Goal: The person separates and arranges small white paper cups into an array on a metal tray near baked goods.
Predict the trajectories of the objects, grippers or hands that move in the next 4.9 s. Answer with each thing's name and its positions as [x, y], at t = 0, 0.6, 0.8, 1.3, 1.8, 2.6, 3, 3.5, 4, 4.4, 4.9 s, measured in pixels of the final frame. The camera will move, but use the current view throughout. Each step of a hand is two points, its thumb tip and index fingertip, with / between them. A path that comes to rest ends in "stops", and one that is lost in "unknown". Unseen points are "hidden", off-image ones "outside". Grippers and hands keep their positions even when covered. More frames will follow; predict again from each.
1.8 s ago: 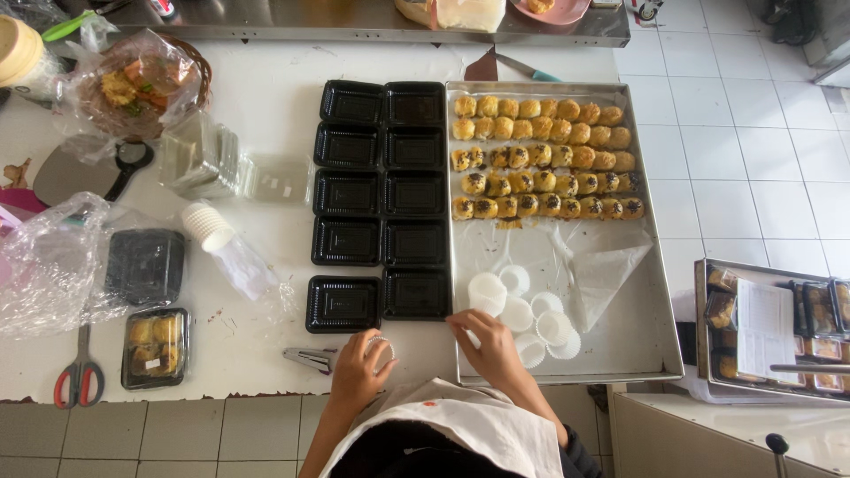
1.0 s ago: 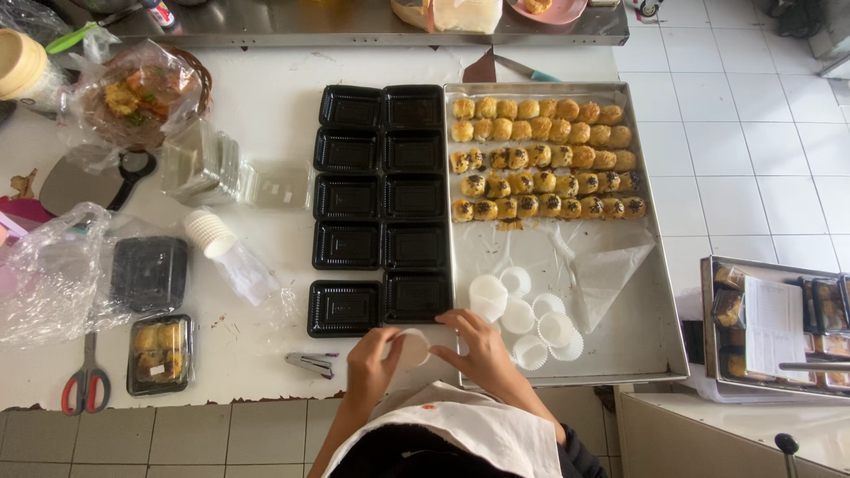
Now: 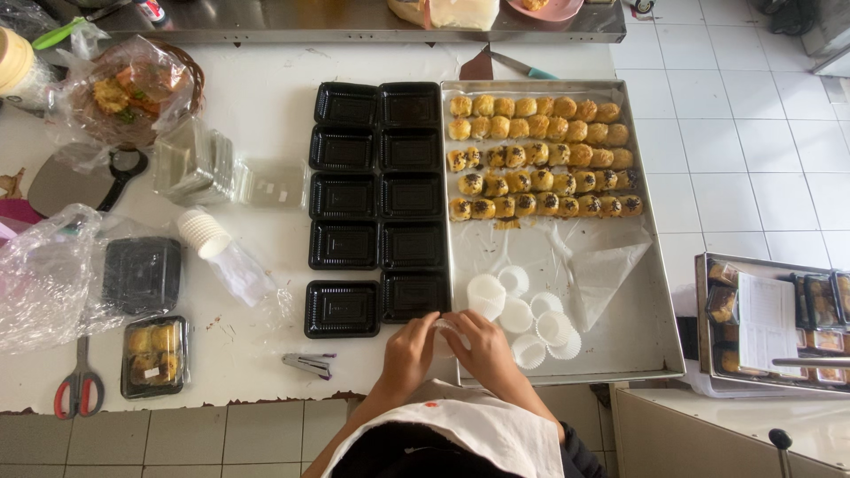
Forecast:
stack of white paper cups: [448, 335] [439, 333] [430, 329] [434, 337] [438, 340] [434, 325] [446, 331] [449, 327] [460, 325] [465, 315] [437, 346]
white paper cup: hidden hidden [459, 331] [549, 305] [541, 311] hidden hidden hidden hidden hidden hidden
white paper cup: hidden hidden hidden hidden hidden [550, 267] [553, 261] [532, 259] [589, 314] [615, 355] [615, 355]
left hand: [431, 331]/[435, 313] [434, 324]/[433, 313] [428, 320]/[429, 312] [440, 327]/[438, 319] [439, 328]/[433, 316] [430, 315]/[425, 304] [444, 328]/[435, 308] [446, 325]/[440, 308] [452, 315]/[449, 307] [450, 303]/[447, 299] [435, 333]/[431, 327]
right hand: [445, 333]/[445, 316] [442, 354]/[446, 314] [456, 345]/[454, 314] [548, 304]/[548, 293] [529, 302]/[535, 289] [472, 315]/[473, 299] [547, 250]/[572, 240] [518, 264]/[533, 241] [572, 318]/[599, 303] [477, 319]/[476, 297] [526, 303]/[533, 301]

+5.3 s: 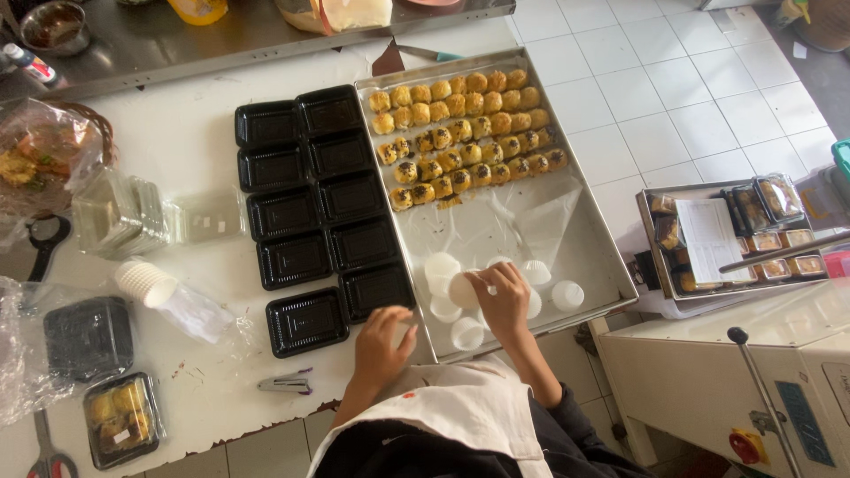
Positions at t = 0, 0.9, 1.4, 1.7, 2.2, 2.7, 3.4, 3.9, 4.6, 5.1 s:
small stack of white paper cups: [465, 289] [478, 278] [436, 298] [435, 300] [427, 296] [435, 303] [421, 303] [443, 308] [440, 299] [442, 297]
left hand: [416, 326]/[409, 313] [431, 284]/[427, 269] [442, 294]/[440, 287] [443, 296]/[439, 286] [438, 296]/[433, 287] [450, 307]/[435, 290] [426, 301]/[421, 290] [450, 312]/[439, 294] [434, 297]/[426, 296] [436, 303]/[427, 300]
right hand: [469, 274]/[477, 276] [483, 273]/[492, 256] [451, 288]/[456, 266] [454, 286]/[456, 268] [495, 272]/[503, 250] [448, 295]/[451, 274] [459, 288]/[460, 266] [447, 312]/[446, 290] [458, 300]/[460, 283] [467, 290]/[460, 274]

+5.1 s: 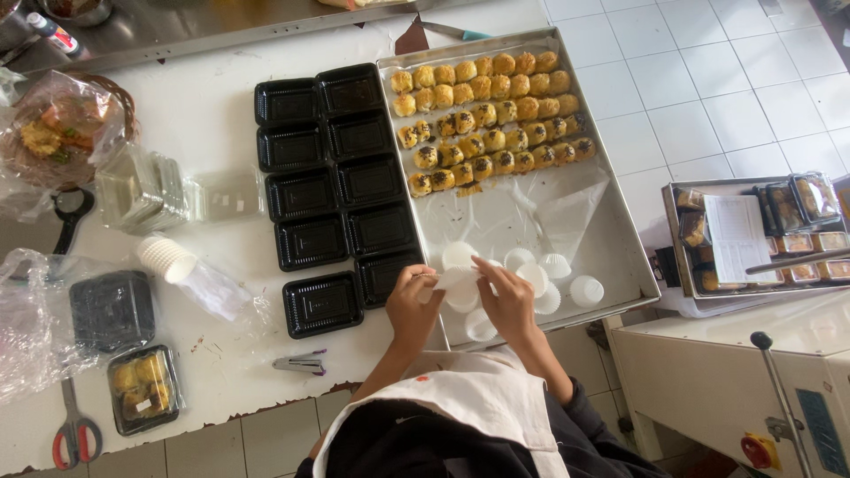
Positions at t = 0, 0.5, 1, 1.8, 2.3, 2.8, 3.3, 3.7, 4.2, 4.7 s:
small stack of white paper cups: [454, 281] [449, 290] [455, 288] [439, 286] [427, 290] [431, 289] [441, 299] [438, 285] [417, 276] [443, 286]
white paper cup: hidden hidden hidden hidden [519, 261] [588, 268] [607, 279] stops
left hand: [448, 287]/[439, 284] [439, 291]/[433, 282] [447, 293]/[440, 284] [432, 287]/[426, 274] [456, 294]/[441, 283] [457, 300]/[422, 270] [462, 308]/[439, 274] [455, 298]/[423, 263] [438, 286]/[414, 262] [456, 299]/[436, 266]
right hand: [481, 276]/[475, 259] [525, 263]/[537, 238] [474, 288]/[472, 266] [521, 266]/[534, 240] [501, 264]/[507, 251] [571, 263]/[605, 235] [458, 288]/[460, 267] [519, 268]/[523, 256] [524, 275]/[520, 260] [481, 271]/[496, 246]

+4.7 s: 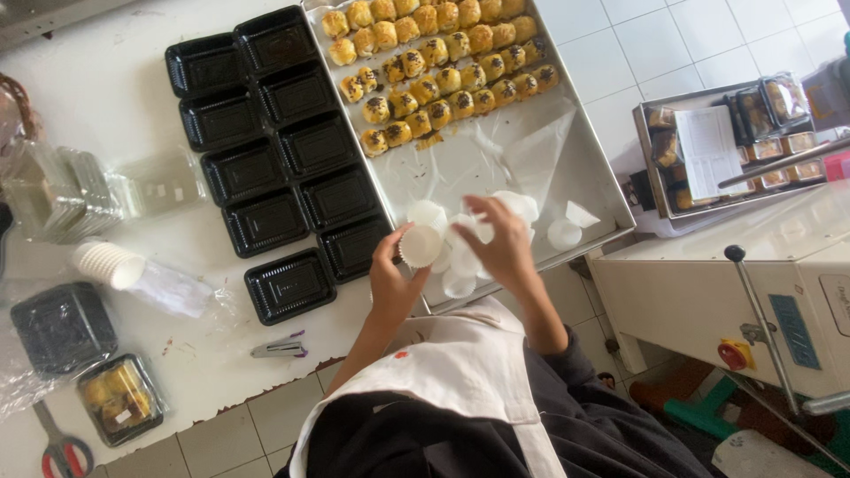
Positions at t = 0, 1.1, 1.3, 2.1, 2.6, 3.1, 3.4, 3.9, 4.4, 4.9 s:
stack of white paper cups: [388, 295] [388, 295] [388, 295] [388, 295] [388, 295] [388, 295] [388, 295] [388, 295] [378, 288] [432, 242]
small stack of white paper cups: [420, 246] [412, 267] [415, 271] [419, 259] [418, 251] [454, 266] [443, 263] [443, 263] [443, 263] hidden
white paper cup: hidden hidden hidden hidden hidden [499, 216] [502, 215] [522, 198] [536, 201] [551, 204]
left hand: [432, 259]/[407, 228] [411, 252]/[408, 243] [414, 255]/[405, 243] [408, 249]/[401, 244] [393, 246]/[390, 243] [443, 261]/[434, 245] [396, 273]/[387, 263] [362, 315]/[346, 309] [366, 281]/[355, 273] [406, 235]/[398, 226]
right hand: [455, 228]/[468, 198] [519, 204]/[525, 188] [538, 201]/[537, 185] [500, 219]/[508, 188] [445, 259]/[439, 233] [510, 204]/[517, 200] [507, 202]/[518, 207] [520, 200]/[528, 181] [511, 204]/[517, 185] [439, 257]/[435, 219]

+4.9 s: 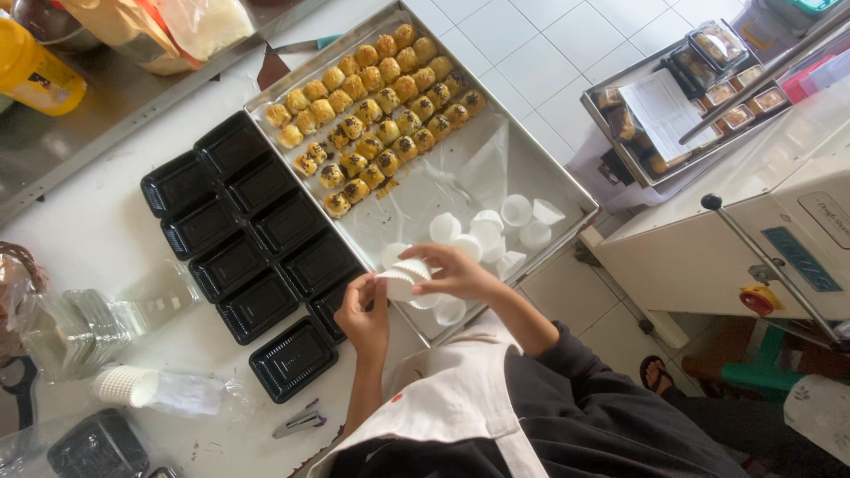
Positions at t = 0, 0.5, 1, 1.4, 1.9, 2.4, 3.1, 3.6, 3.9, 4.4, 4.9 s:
stack of white paper cups: [405, 278] [444, 233] [399, 278] [403, 268] [408, 278] [391, 278] [382, 291] [382, 288] [390, 288] [429, 249] [399, 318]
white paper cup: hidden hidden hidden hidden hidden hidden [445, 232] [498, 210] [495, 193] stops
left hand: [381, 278]/[372, 272] [412, 274]/[403, 273] [413, 274]/[396, 255] [392, 274]/[383, 265] [391, 277]/[376, 263] [383, 279]/[367, 263] [375, 283]/[362, 275] [373, 283]/[361, 272] [385, 283]/[377, 275] [375, 285]/[367, 281] [345, 289]/[336, 284]
right hand: [415, 290]/[403, 255] [453, 225]/[457, 211] [408, 261]/[415, 257] [408, 262]/[408, 248] [396, 291]/[396, 269] [395, 290]/[383, 258] [458, 218]/[468, 212] [495, 205]/[511, 184] [413, 279]/[402, 251] [436, 239]/[423, 230] [399, 306]/[394, 300]

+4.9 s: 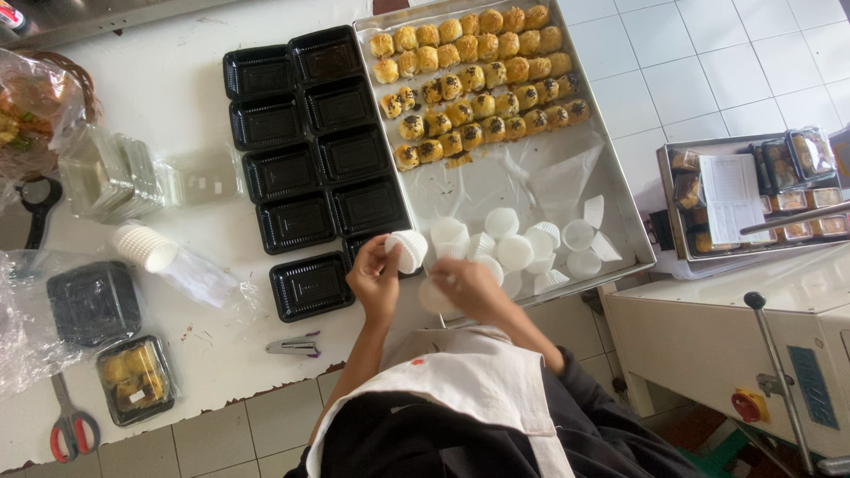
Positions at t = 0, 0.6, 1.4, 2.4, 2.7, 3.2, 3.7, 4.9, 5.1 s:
stack of white paper cups: [437, 293] [417, 307] [417, 307] [417, 306] [410, 312] [421, 319] [421, 284] [423, 270] [422, 263]
white paper cup: hidden hidden hidden hidden hidden hidden hidden [457, 269] [490, 238]
left hand: [396, 247]/[388, 238] [390, 249]/[384, 246] [452, 239]/[445, 225] [413, 324]/[410, 312] [404, 325]/[406, 310] [437, 337]/[424, 313] [428, 295]/[431, 293] [422, 267]/[429, 265] [420, 268]/[425, 266]
right hand: [439, 282]/[434, 275] [426, 272]/[434, 231] [551, 226]/[563, 217] [555, 228]/[562, 212] [555, 230]/[564, 213] [547, 228]/[556, 215] [473, 263]/[468, 247] [469, 275]/[466, 241] [491, 255]/[501, 220]

